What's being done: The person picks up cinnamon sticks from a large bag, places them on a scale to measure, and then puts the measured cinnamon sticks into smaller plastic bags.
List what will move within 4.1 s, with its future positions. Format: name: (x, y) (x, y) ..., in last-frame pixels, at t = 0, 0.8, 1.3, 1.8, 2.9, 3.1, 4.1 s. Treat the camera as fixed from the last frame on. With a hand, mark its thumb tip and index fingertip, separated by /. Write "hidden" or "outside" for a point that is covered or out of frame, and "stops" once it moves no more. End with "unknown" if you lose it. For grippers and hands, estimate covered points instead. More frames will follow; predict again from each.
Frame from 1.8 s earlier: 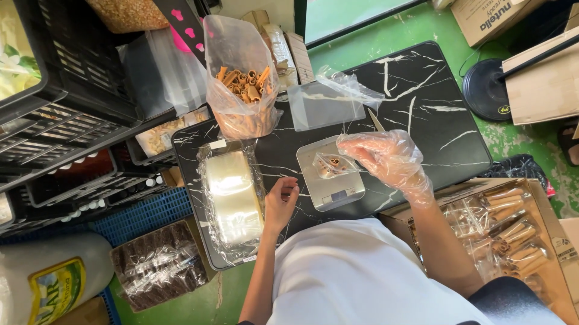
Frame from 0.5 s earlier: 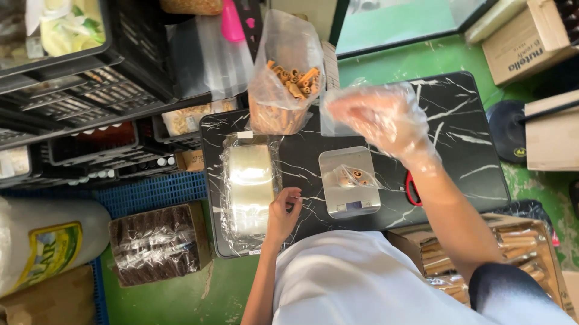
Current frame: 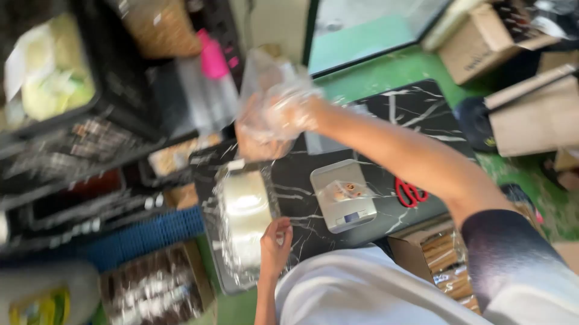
small bunch of cinnamon sticks: hidden hidden hidden (277, 101) (393, 148) (388, 171) (367, 182)
left hand: (290, 230)/(290, 222) (295, 219)/(299, 212) (299, 218)/(302, 211) (301, 216)/(303, 209) (305, 216)/(301, 201) (335, 218)/(302, 182) (373, 194)/(332, 166)
right hand: (291, 147)/(292, 141) (278, 114)/(267, 94) (268, 110)/(254, 95) (280, 99)/(279, 108) (393, 158)/(393, 145) (397, 179)/(397, 167) (376, 185)/(366, 181)

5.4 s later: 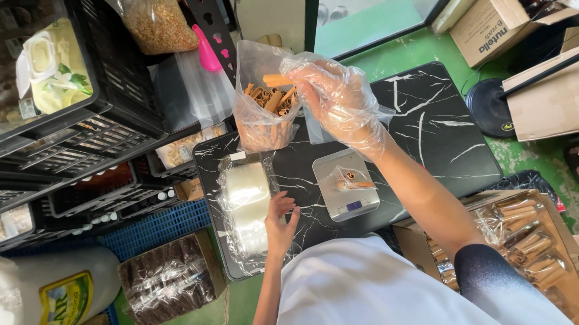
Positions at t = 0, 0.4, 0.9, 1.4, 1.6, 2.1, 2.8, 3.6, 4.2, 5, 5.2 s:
small clear bag of cinnamon sticks: (347, 180) (347, 180) (347, 180) (347, 180) (347, 180) (347, 180) (372, 190) (372, 212) (376, 212) (379, 207) (385, 211)
small bunch of cinnamon sticks: (284, 80) (284, 79) (277, 72) (288, 76) (324, 94) (394, 149) (396, 164) (375, 194) (375, 197) (373, 204) (374, 205)
left hand: (298, 210)/(285, 193) (299, 212)/(293, 197) (294, 209)/(288, 196) (292, 207)/(287, 196) (296, 206)/(291, 194) (350, 198)/(342, 156) (375, 214)/(359, 196) (377, 233)/(366, 209) (366, 235)/(366, 216) (375, 235)/(354, 220) (378, 239)/(361, 223)
right hand: (293, 89)/(291, 74) (295, 91)/(292, 76) (286, 80)/(282, 70) (292, 71)/(289, 46) (329, 91)/(333, 73) (411, 154)/(408, 140) (401, 161)/(399, 161) (406, 188)/(398, 180) (407, 199)/(389, 195) (404, 187)/(396, 195) (401, 202)/(392, 205)

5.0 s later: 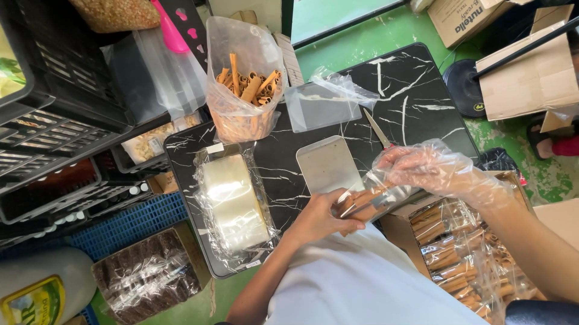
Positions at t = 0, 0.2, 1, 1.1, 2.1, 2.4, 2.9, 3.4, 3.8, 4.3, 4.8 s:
small clear bag of cinnamon sticks: (367, 200) (373, 203) (369, 209) (368, 209) (368, 209) (338, 161) (337, 170) (337, 173) (337, 173) (336, 170) (325, 188)
left hand: (364, 228)/(342, 214) (367, 233)/(349, 216) (359, 229)/(341, 219) (358, 230)/(356, 218) (362, 237)/(359, 213) (349, 178)/(341, 147) (343, 186)/(326, 151) (331, 195)/(313, 165) (329, 196)/(312, 166) (333, 181)/(326, 159) (313, 167)/(316, 168)
right hand: (394, 180)/(384, 187) (390, 195)/(381, 198) (379, 194)/(376, 186) (377, 199)/(373, 188) (371, 203)/(359, 192) (391, 160)/(376, 151) (409, 154)/(399, 149) (416, 151)/(406, 153) (411, 151)/(403, 152) (355, 182)/(354, 147) (331, 168)/(324, 172)

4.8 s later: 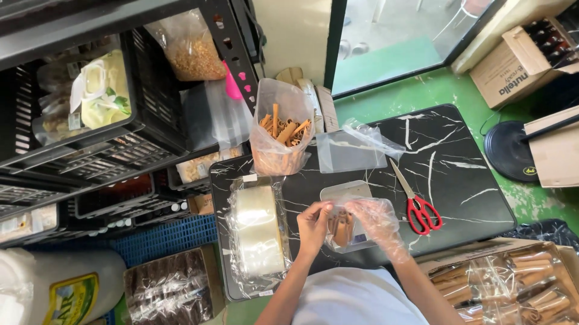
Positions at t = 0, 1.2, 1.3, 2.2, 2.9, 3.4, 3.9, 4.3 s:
small clear bag of cinnamon sticks: (342, 226) (328, 230) (326, 230) (313, 235) (333, 229) (355, 237) outside outside
left hand: (332, 204)/(335, 205) (330, 214)/(333, 214) (330, 216)/(331, 211) (314, 210)/(314, 208) (329, 209)/(330, 208) (334, 202)/(334, 205) (383, 237)/(385, 226) (393, 244)/(398, 239)
right hand: (348, 207)/(341, 210) (339, 218)/(331, 219) (348, 215)/(334, 217) (337, 226)/(329, 224) (366, 233)/(360, 230) (348, 259)/(354, 231) outside outside

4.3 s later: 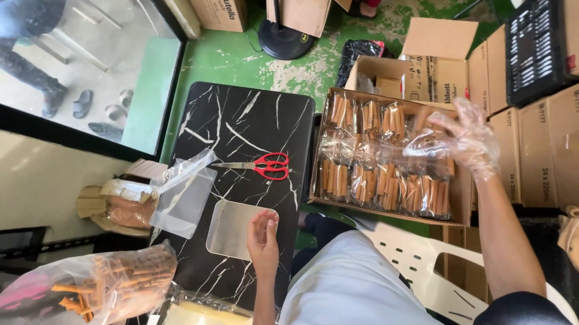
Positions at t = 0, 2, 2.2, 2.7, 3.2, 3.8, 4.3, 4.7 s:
small empty clear plastic bag: hidden (246, 297) (256, 279) (255, 277) (233, 289) (243, 296) (229, 290) (223, 288)
left hand: (270, 222)/(269, 213) (243, 314)/(239, 311) (256, 312)/(255, 301) (262, 293)/(262, 285) (258, 267)/(262, 273) (257, 264)/(259, 265) (239, 269)/(249, 275) (254, 266)/(250, 265)
right hand: (444, 122)/(433, 108) (231, 293)/(229, 281) (235, 285)/(238, 269) (220, 276)/(194, 276) (246, 292)/(207, 306) (244, 266)/(244, 272) (250, 259)/(236, 260) (246, 261)/(229, 276)

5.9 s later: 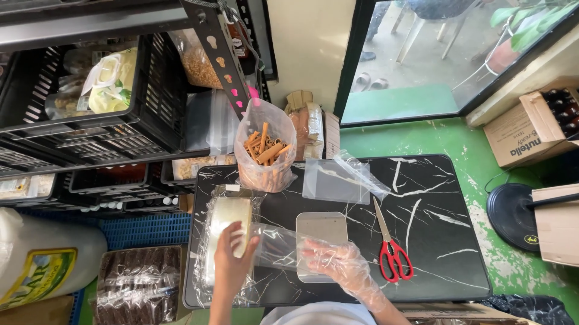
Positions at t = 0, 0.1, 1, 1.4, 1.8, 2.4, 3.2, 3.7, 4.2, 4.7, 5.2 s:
small empty clear plastic bag: (288, 249) (287, 250) (287, 250) (288, 247) (289, 247) (290, 252) (291, 254) (284, 258) (288, 274) (287, 269) (306, 192)
left hand: (258, 240)/(244, 227) (256, 248)/(253, 242) (254, 249)/(255, 249) (258, 248)/(256, 244) (259, 248)/(257, 245) (262, 252)/(262, 257) (258, 258)/(260, 265) (312, 286)/(295, 244) (317, 292)/(301, 256) (302, 276)/(294, 241) (321, 205)/(309, 172)
right hand: (312, 271)/(308, 244) (314, 272)/(309, 244) (313, 270)/(308, 246) (313, 266)/(309, 243) (312, 266)/(308, 244) (313, 270)/(308, 249) (317, 270)/(311, 247) (307, 273)/(304, 253) (304, 270)/(301, 264) (268, 135)/(280, 143) (260, 148)/(272, 141)

